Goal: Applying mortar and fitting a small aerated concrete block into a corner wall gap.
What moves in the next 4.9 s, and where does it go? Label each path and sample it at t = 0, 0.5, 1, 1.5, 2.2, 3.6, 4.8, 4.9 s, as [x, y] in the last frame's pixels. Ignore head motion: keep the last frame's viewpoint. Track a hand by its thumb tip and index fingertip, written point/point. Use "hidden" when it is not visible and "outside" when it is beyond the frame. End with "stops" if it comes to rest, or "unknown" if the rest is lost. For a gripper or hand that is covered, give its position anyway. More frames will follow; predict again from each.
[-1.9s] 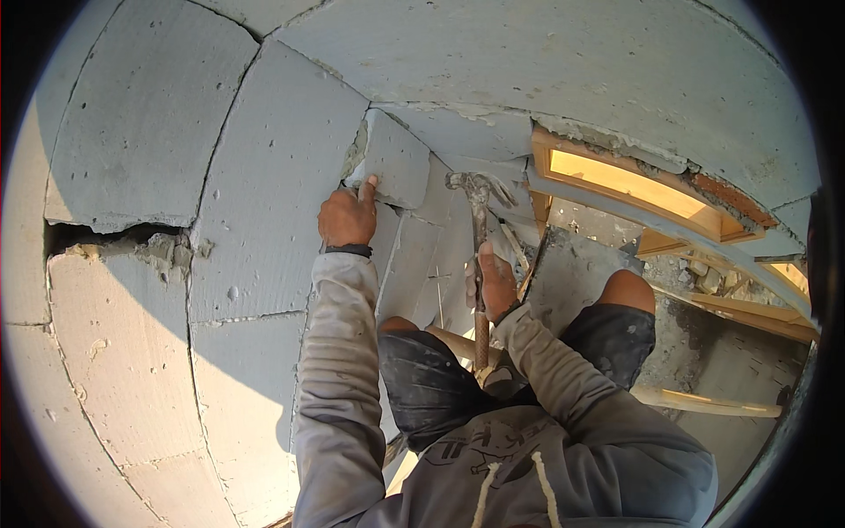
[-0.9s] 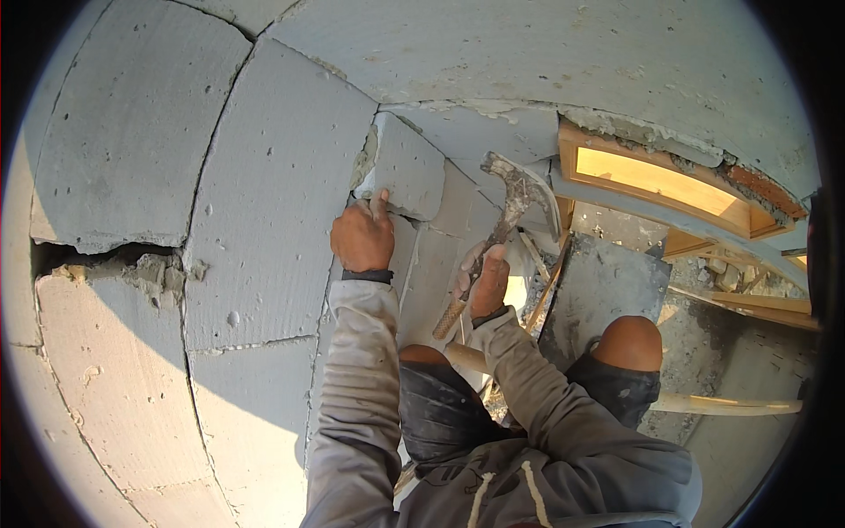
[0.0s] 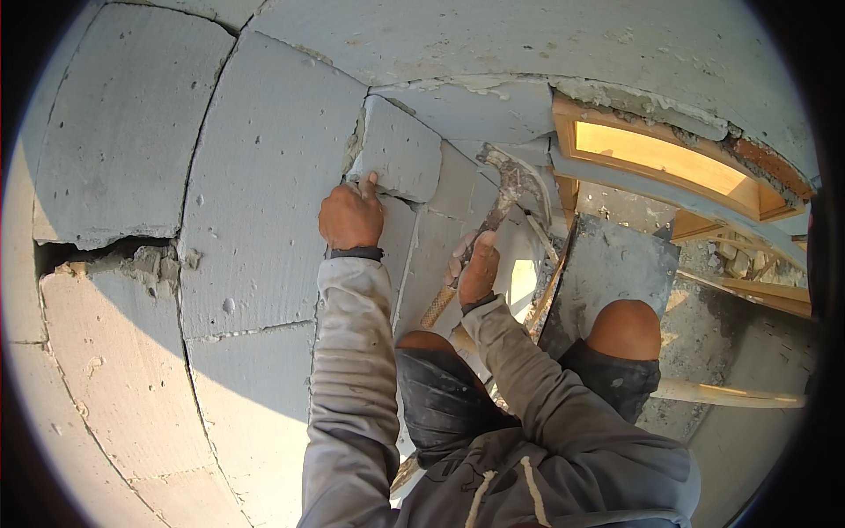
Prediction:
claw hammer with wooden handle: [487, 228] [429, 223] [487, 228] [451, 235] [472, 230] [459, 228] [465, 229] [452, 227]
right hand: [477, 230]/[452, 258] [422, 227]/[427, 245] [501, 228]/[471, 247] [448, 233]/[444, 260] [452, 238]/[436, 260] [459, 228]/[448, 256] [464, 235]/[441, 263] [449, 232]/[437, 254]

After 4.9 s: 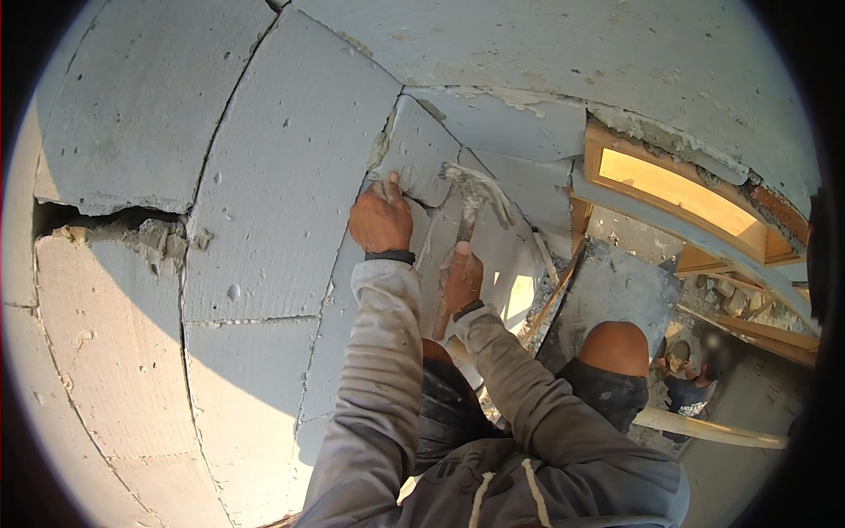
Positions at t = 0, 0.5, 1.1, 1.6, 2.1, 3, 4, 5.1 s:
claw hammer with wooden handle: [463, 238] [431, 229] [435, 232] [468, 243] [473, 236] [447, 229] [471, 227] [454, 207]
small aerated concrete block: [419, 148] [415, 145] [415, 145] [411, 156] [410, 152] [402, 146] [405, 149] [394, 150]
left hand: [390, 176]/[387, 198] [378, 216]/[383, 238] [371, 214]/[374, 235] [390, 187]/[382, 206] [392, 185]/[387, 203] [393, 190]/[390, 206] stops
right hand: [460, 243]/[445, 263] [429, 232]/[431, 247] [436, 240]/[434, 260] [473, 243]/[457, 274] [474, 241]/[459, 270] [446, 234]/[444, 255] [473, 218]/[459, 252] [454, 212]/[448, 242]

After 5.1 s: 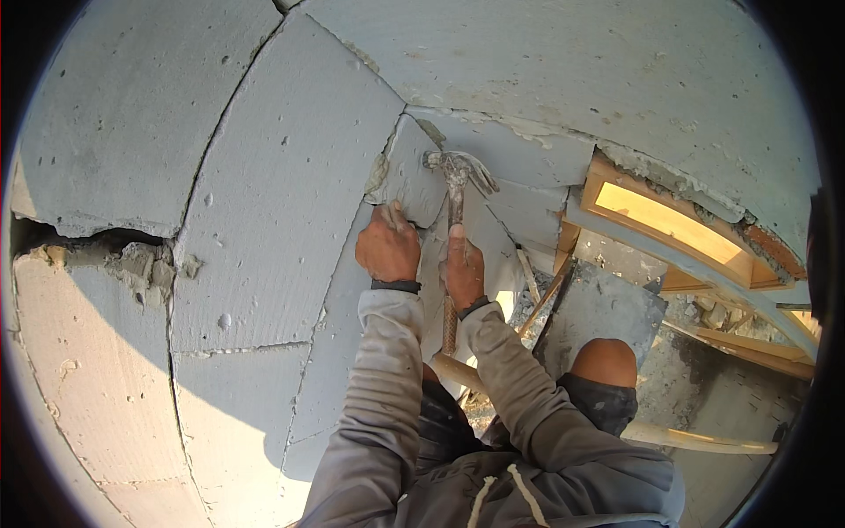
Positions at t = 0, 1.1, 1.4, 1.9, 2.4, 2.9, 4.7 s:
claw hammer with wooden handle: [456, 227] [493, 253] [464, 253] [489, 258] [500, 258] [475, 244] [492, 255]
left hand: [395, 207]/[391, 225] [397, 199]/[393, 215] [389, 202]/[386, 217] [391, 201]/[385, 216] [392, 200]/[386, 215] [393, 199]/[387, 217] [388, 253]/[387, 263]
right hand: [456, 232]/[445, 261] [478, 258]/[453, 279] [467, 259]/[449, 288] [482, 262]/[457, 290] [484, 263]/[454, 285] [471, 252]/[449, 275] [487, 260]/[475, 285]

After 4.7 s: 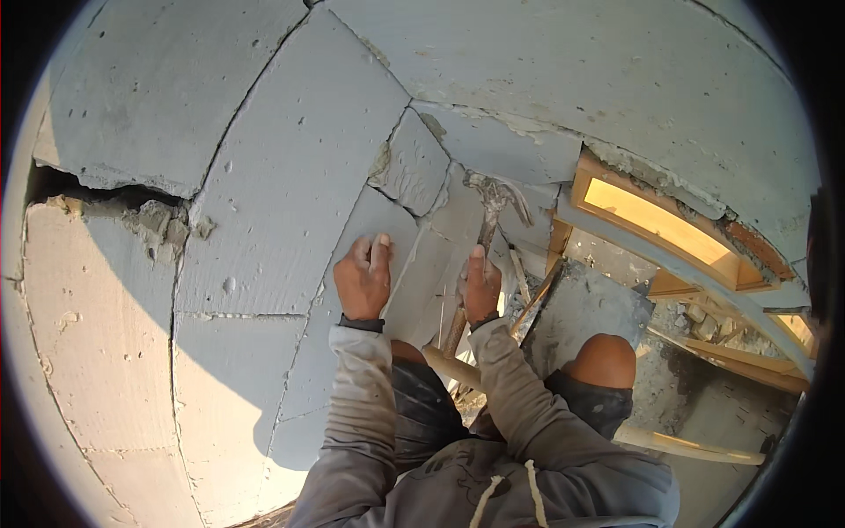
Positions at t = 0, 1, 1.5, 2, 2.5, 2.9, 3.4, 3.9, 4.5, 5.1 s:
claw hammer with wooden handle: [483, 244] [477, 247] [435, 243] [468, 241] [471, 262] [474, 261] [454, 258] [454, 248] [465, 251] [454, 256]
left hand: [384, 235]/[382, 246] [320, 332]/[318, 328] [319, 326]/[318, 325] [318, 328]/[318, 327] [317, 330]/[315, 327] [316, 330]/[317, 328] [313, 330]/[314, 328] [316, 325]/[317, 324] [311, 315]/[315, 318] [312, 313]/[315, 317]
right hand: [478, 248]/[466, 273] [480, 250]/[451, 270] [446, 241]/[437, 267] [467, 237]/[461, 268] [470, 261]/[457, 286] [475, 259]/[456, 282] [454, 258]/[448, 287] [458, 247]/[453, 277] [469, 231]/[466, 275] [462, 231]/[458, 280]

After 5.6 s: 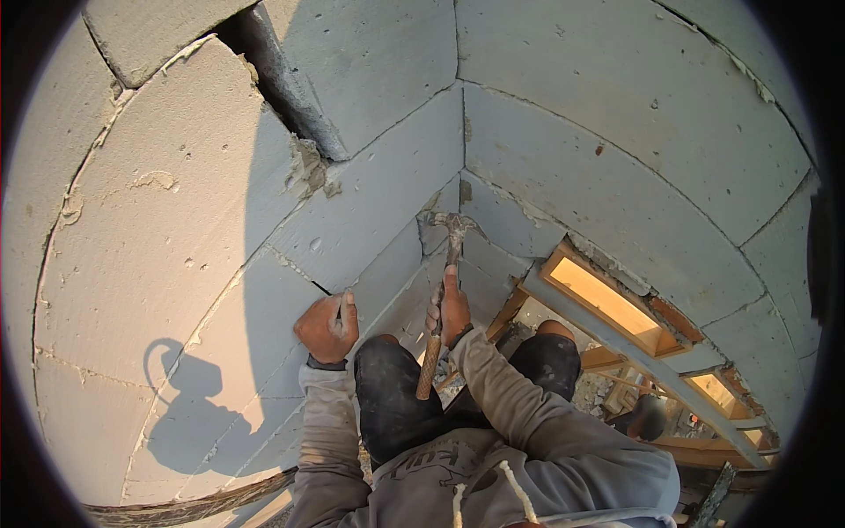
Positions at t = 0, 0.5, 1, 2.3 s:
claw hammer with wooden handle: [448, 280] [463, 284] [439, 281] [462, 240]
right hand: [457, 269]/[440, 302] [463, 279]/[441, 307] [445, 270]/[429, 302] [456, 260]/[476, 268]

